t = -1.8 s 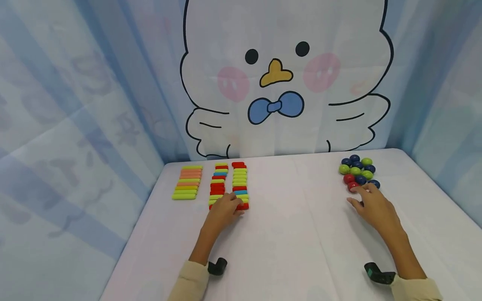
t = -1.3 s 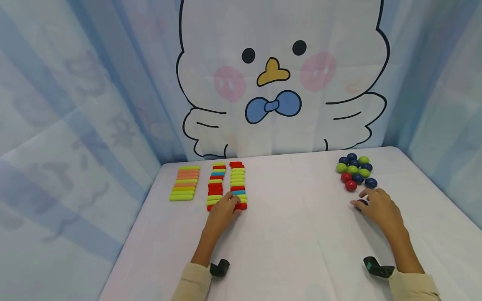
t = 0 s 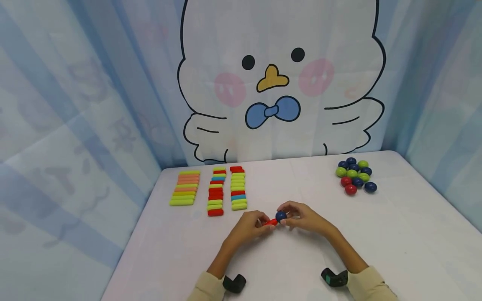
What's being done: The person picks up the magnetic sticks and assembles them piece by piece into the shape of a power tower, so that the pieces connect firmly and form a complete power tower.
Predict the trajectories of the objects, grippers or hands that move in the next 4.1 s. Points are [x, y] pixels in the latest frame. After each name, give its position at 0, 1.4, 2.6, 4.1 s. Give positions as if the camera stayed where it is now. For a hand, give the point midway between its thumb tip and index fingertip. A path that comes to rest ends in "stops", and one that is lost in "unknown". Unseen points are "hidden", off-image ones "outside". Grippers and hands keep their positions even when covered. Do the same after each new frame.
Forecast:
short red magnetic stick: [270, 222] [284, 228] [285, 232] [273, 211]
dark blue magnetic ball: [281, 217] [278, 213] [273, 219] [259, 214]
short yellow-green magnetic stick: [240, 207] [251, 217] [268, 237] [270, 228]
red magnetic ball: [351, 190] [351, 190] [351, 190] [326, 196]
left hand: [273, 225] [255, 217] [274, 219] [269, 212]
right hand: [281, 215] [280, 210] [276, 216] [323, 194]

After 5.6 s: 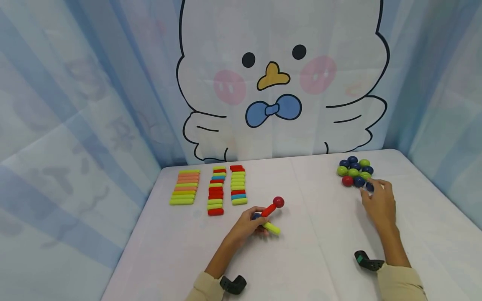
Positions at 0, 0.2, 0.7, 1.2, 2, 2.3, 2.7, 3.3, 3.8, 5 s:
short red magnetic stick: [268, 211] [268, 211] [268, 210] [266, 208] [264, 206] [266, 212] [269, 217] [268, 226] [267, 238] [268, 241]
dark blue magnetic ball: [256, 217] [256, 217] [255, 218] [254, 217] [256, 217] [261, 222] [272, 233] [275, 240] [278, 250] [282, 250]
short yellow-green magnetic stick: [272, 228] [273, 228] [272, 227] [272, 226] [274, 221] [278, 222] [282, 223] [281, 227] [280, 235] [282, 235]
red magnetic ball: [279, 201] [278, 202] [278, 201] [275, 199] [270, 197] [269, 203] [267, 206] [262, 214] [256, 227] hidden
dark blue magnetic ball: [369, 186] [369, 186] [370, 195] [352, 196] [287, 221] [290, 217] [290, 213] [285, 215] [280, 220] [281, 220]
short red magnetic stick: [215, 212] [215, 212] [215, 212] [215, 212] [215, 212] [215, 212] [215, 212] [232, 211] [247, 211] [271, 225]
left hand: [269, 213] [268, 213] [268, 212] [267, 212] [267, 211] [270, 217] [269, 225] [221, 213] [249, 208] [271, 225]
right hand: [362, 184] [369, 188] [368, 192] [345, 196] [285, 221] [289, 216] [288, 210] [284, 213] [280, 219] [281, 219]

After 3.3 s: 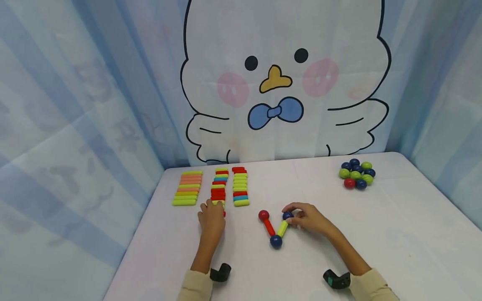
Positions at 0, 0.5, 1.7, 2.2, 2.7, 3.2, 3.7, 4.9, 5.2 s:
short red magnetic stick: [270, 227] [269, 240] [270, 243] [270, 238] [269, 235] [269, 235] [267, 231] [265, 226] [266, 217]
dark blue magnetic ball: [276, 242] [280, 252] [283, 252] [283, 249] [280, 247] [279, 247] [276, 244] [271, 240] [267, 230]
red magnetic ball: [264, 216] [258, 228] hidden [259, 229] [259, 225] [258, 224] [258, 220] [259, 215] [265, 206]
short red magnetic stick: [234, 213] [249, 212] [273, 227] [273, 225] [272, 223] [272, 222] [272, 220] [273, 217] [278, 211]
short yellow-green magnetic stick: [242, 203] [242, 203] [242, 203] [242, 203] [242, 206] [246, 212] [250, 202] [259, 206] [266, 196]
left hand: [223, 214] [251, 210] [273, 227] [262, 217] [243, 209] [248, 212] [254, 201] [225, 205] [221, 210]

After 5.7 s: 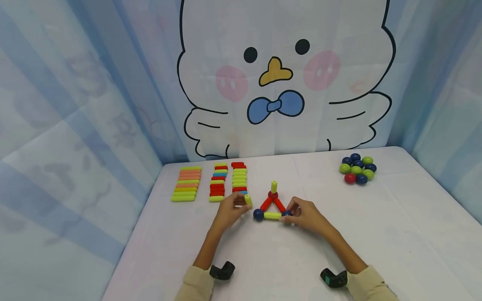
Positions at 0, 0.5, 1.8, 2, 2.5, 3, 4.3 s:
dark blue magnetic ball: [258, 215] [259, 216] [259, 207] [259, 206] [258, 205] [258, 204] [260, 208]
red magnetic ball: [273, 196] [273, 195] [283, 197] [284, 198] [285, 202] stops
dark blue magnetic ball: [287, 215] [286, 216] [284, 221] [281, 221] [275, 225] [276, 228] [279, 230]
short red magnetic stick: [279, 205] [280, 206] [284, 210] [283, 211] [280, 215] hidden [284, 214]
short yellow-green magnetic stick: [274, 186] [274, 187] [284, 189] [285, 189] [287, 195] stops
short yellow-green magnetic stick: [249, 201] [257, 205] [260, 197] [260, 196] [259, 195] [259, 196] [260, 199]
short yellow-green magnetic stick: [216, 199] [216, 199] [218, 205] [229, 209] [270, 210] [275, 217] [279, 220]
left hand: [250, 201] [259, 203] [222, 206] [234, 210] [274, 210] [281, 218] [275, 224]
right hand: [285, 215] [285, 215] [282, 220] [280, 221] [279, 219] [280, 221] [351, 175]

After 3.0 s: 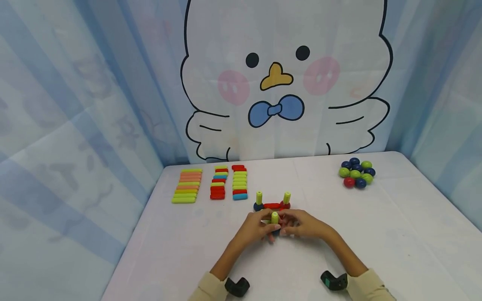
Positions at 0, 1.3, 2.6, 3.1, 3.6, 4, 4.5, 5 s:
short red magnetic stick: [273, 206] [273, 208] [273, 210] [274, 211] [274, 212] [273, 213] [271, 212] [273, 218]
dark blue magnetic ball: [258, 207] [260, 210] [261, 215] [261, 217] [261, 218] [262, 222] [263, 223] [277, 236]
short yellow-green magnetic stick: hidden hidden [272, 223] [273, 225] [274, 225] [277, 227] [279, 224] [288, 227]
red magnetic ball: [285, 206] [286, 207] [286, 206] [285, 207] [285, 207] [282, 206] [276, 202] [271, 209]
dark blue magnetic ball: [276, 231] [279, 232] [284, 233] [286, 233] [287, 233] [292, 232] [294, 224] [299, 220]
short yellow-green magnetic stick: [287, 197] [288, 199] [287, 198] [286, 198] [286, 200] [284, 199] [277, 195] [272, 202]
short yellow-green magnetic stick: [259, 198] [260, 201] [261, 206] [261, 208] [262, 208] [263, 213] [264, 214] [275, 226]
short yellow-green magnetic stick: [275, 219] [278, 221] [285, 223] [287, 223] [287, 223] [292, 223] [294, 215] [298, 211]
red magnetic ball: [349, 182] [349, 182] [324, 186] [293, 186] [287, 188] [285, 189] [277, 184] [272, 191]
dark blue magnetic ball: [361, 183] [359, 183] [362, 192] [362, 192] [362, 192] [362, 192] [362, 192] [360, 199]
left hand: [280, 220] [275, 226] [264, 212] [265, 215] [265, 215] [267, 218] [269, 219] [274, 231]
right hand: [280, 223] [350, 179] [322, 185] [293, 186] [288, 189] [300, 182] [353, 181] [351, 202]

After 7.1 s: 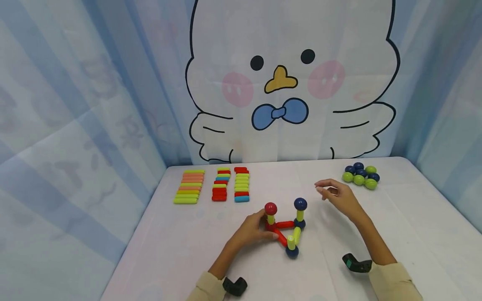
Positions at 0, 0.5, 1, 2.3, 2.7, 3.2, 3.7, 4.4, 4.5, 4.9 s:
short red magnetic stick: [281, 237] [286, 237] [282, 229] hidden [280, 228] [280, 228] [280, 228] [278, 238] stops
dark blue magnetic ball: [292, 252] [300, 244] [296, 228] hidden [296, 228] [296, 228] [296, 228] [294, 240] stops
short yellow-green magnetic stick: [297, 236] [295, 227] [286, 216] hidden [286, 216] [286, 216] [286, 216] [284, 225] stops
red magnetic ball: [270, 227] [268, 229] [267, 229] hidden [265, 229] [265, 229] [265, 229] [263, 237] stops
dark blue magnetic ball: [300, 223] [291, 215] [277, 207] hidden [278, 206] [278, 206] [278, 206] [277, 213] stops
short red magnetic stick: [285, 225] [281, 223] [273, 217] hidden [273, 215] [273, 215] [273, 215] [271, 224] stops
short yellow-green magnetic stick: [271, 219] [270, 224] [266, 223] hidden [265, 221] [265, 221] [265, 221] [263, 230] stops
short yellow-green magnetic stick: [291, 242] [299, 237] [297, 221] hidden [296, 223] [296, 223] [296, 223] [294, 234] stops
short yellow-green magnetic stick: [300, 215] [291, 208] [276, 200] hidden [277, 199] [277, 199] [277, 199] [276, 206] stops
red magnetic ball: [270, 209] [269, 214] [266, 213] hidden [264, 211] [264, 211] [264, 211] [262, 220] stops
dark blue magnetic ball: [300, 204] [290, 197] [275, 190] hidden [276, 189] [276, 189] [276, 189] [275, 196] stops
green magnetic ball: [347, 177] [347, 176] [338, 181] [296, 212] [296, 213] [296, 213] [296, 213] [294, 225] stops
long yellow-green magnetic stick: [185, 201] [185, 201] [185, 201] [185, 201] [185, 201] [188, 201] [188, 207] [258, 207] [263, 208] [268, 212]
right hand: [318, 186] [346, 173] [336, 179] [294, 213] [297, 204] [291, 199] [281, 204] [277, 210] stops

